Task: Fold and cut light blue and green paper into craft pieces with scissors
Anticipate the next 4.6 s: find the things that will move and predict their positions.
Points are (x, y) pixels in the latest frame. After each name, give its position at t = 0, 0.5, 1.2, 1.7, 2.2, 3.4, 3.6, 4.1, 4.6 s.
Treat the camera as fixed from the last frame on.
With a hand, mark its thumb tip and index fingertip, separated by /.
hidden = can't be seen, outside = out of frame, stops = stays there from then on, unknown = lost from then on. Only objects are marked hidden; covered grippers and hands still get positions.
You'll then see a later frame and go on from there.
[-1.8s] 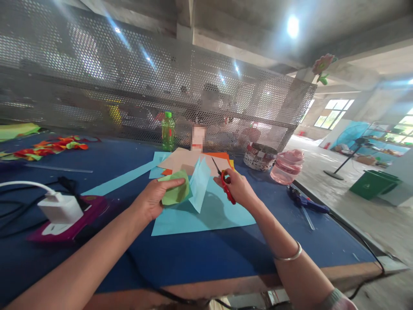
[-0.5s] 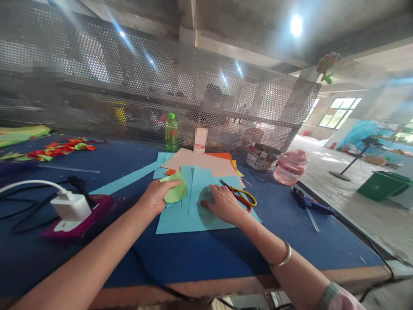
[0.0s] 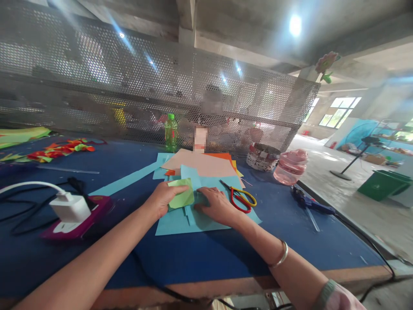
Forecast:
green paper piece: (181, 194) (186, 191) (187, 194) (173, 183) (173, 183) (175, 189) stops
wide light blue paper strip: (191, 183) (198, 197) (214, 175) (204, 176) (201, 188) (199, 188) (199, 188) (195, 189) (195, 189)
left hand: (191, 187)/(188, 184) (196, 188)/(195, 186) (198, 189)/(197, 186) (182, 181)/(181, 179) (184, 180)/(181, 175) (184, 186)/(181, 186) (184, 187)/(181, 185) (186, 190)/(186, 190) (182, 191)/(183, 190)
right hand: (198, 207)/(196, 193) (207, 183)/(205, 177) (222, 170)/(229, 168) (232, 164)/(238, 155) (214, 187)/(216, 173) (213, 187)/(211, 172) (211, 185)/(213, 177) (199, 186)/(202, 184) (201, 188)/(204, 185)

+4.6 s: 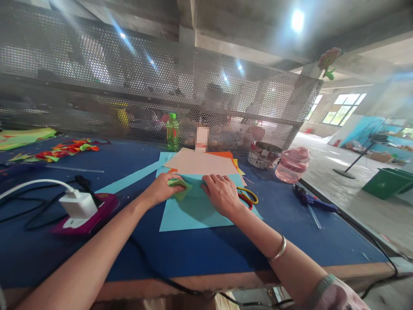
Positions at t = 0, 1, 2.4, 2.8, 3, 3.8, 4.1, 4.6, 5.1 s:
green paper piece: (179, 188) (182, 189) (182, 187) (185, 189) (185, 188) (187, 189) stops
wide light blue paper strip: (197, 187) (201, 186) (206, 187) (199, 183) (196, 181) (200, 181) (199, 181) (199, 181) (206, 191)
left hand: (184, 189)/(185, 188) (189, 188)/(189, 188) (190, 186)/(188, 181) (191, 189)/(193, 185) (192, 189)/(193, 186) (188, 186)/(188, 172) (190, 185)/(189, 179) (191, 184)/(189, 181) (195, 184)/(195, 185)
right hand: (203, 186)/(206, 183) (210, 183)/(202, 173) (219, 173)/(222, 168) (193, 184)/(197, 177) (196, 183)/(197, 185) (198, 185)/(202, 188) (198, 184)/(201, 187) (198, 182)/(198, 176) (204, 179)/(202, 181)

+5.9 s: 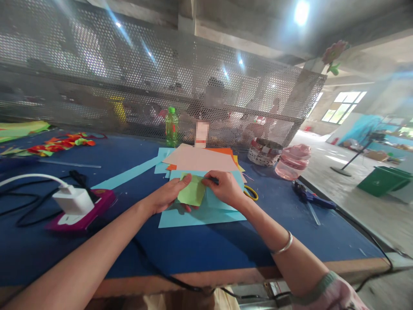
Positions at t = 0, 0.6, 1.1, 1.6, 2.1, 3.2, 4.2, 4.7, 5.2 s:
green paper piece: (192, 190) (189, 184) (186, 177) (187, 178) (187, 178) (184, 172) (190, 180) (192, 179) (171, 167)
wide light blue paper strip: (214, 193) (206, 185) (209, 169) (211, 167) (211, 169) (205, 166) (223, 172) (225, 171) (196, 155)
left hand: (194, 175)/(199, 194) (195, 176)/(197, 182) (192, 171)/(194, 175) (193, 172)/(195, 177) (193, 173)/(197, 179) (189, 168)/(192, 178) (195, 176)/(194, 198) (200, 181)/(194, 195) (178, 171)/(176, 174)
right hand: (205, 181)/(203, 183) (192, 196)/(197, 172) (194, 186)/(199, 188) (198, 185)/(200, 189) (201, 185)/(201, 190) (193, 183)/(192, 191) (199, 183)/(202, 194) (199, 184)/(201, 192) (240, 171)/(238, 174)

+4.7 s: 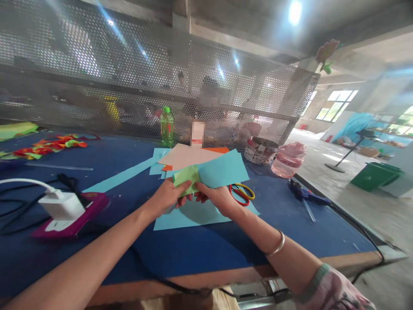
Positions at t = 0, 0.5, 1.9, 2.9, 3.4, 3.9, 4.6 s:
green paper piece: (187, 180) (166, 168) (193, 185) (213, 212) (215, 215) (214, 214) (201, 190)
wide light blue paper strip: (221, 171) (191, 156) (227, 172) (258, 220) (259, 228) (255, 226) (239, 183)
stack of peach, orange and yellow paper: (194, 155) (194, 155) (177, 156) hidden (189, 147) (173, 153) (215, 157)
left hand: (195, 181)/(190, 196) (174, 172)/(172, 175) (196, 188)/(191, 206) (211, 212)/(211, 221) (213, 217)/(213, 224) (213, 214)/(213, 221) (205, 192)/(201, 202)
right hand: (195, 185)/(197, 193) (236, 171)/(235, 174) (168, 171)/(170, 169) unknown

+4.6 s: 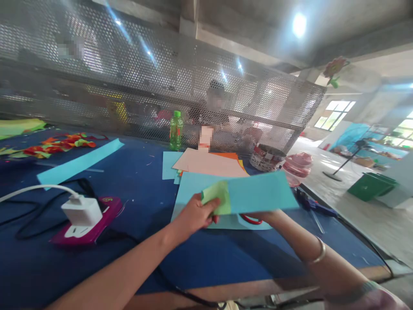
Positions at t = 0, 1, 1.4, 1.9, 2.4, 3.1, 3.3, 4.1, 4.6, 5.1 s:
green paper piece: (217, 197) (186, 174) (185, 174) (183, 173) (185, 174) (193, 177) stops
wide light blue paper strip: (257, 193) (212, 158) (210, 159) (206, 156) (210, 154) (223, 157) stops
left hand: (223, 200)/(218, 210) (196, 177)/(192, 182) (193, 177)/(191, 185) (189, 175)/(191, 185) (192, 175)/(195, 188) (203, 179)/(202, 186) stops

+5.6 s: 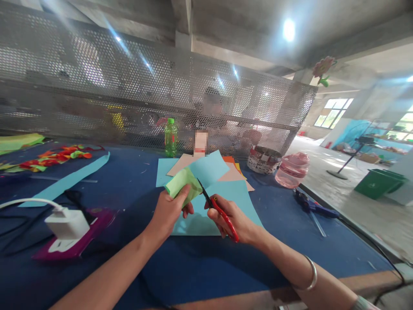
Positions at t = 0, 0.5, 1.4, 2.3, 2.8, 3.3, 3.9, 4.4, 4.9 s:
green paper piece: (183, 184) (184, 185) (187, 190) (187, 191) (190, 192) (192, 194) (191, 196) stops
wide light blue paper strip: (209, 169) (207, 172) (210, 180) (208, 177) (213, 178) (212, 181) (214, 182) stops
left hand: (193, 186)/(193, 193) (193, 187)/(194, 197) (198, 190)/(200, 201) (198, 190)/(198, 199) (201, 193)/(199, 200) (201, 194)/(200, 203) (202, 196)/(204, 203) stops
right hand: (208, 212)/(209, 214) (205, 211)/(211, 215) (208, 209)/(214, 214) (207, 205)/(210, 213) (208, 199)/(206, 210) (205, 202)/(204, 213) (209, 200)/(205, 213) stops

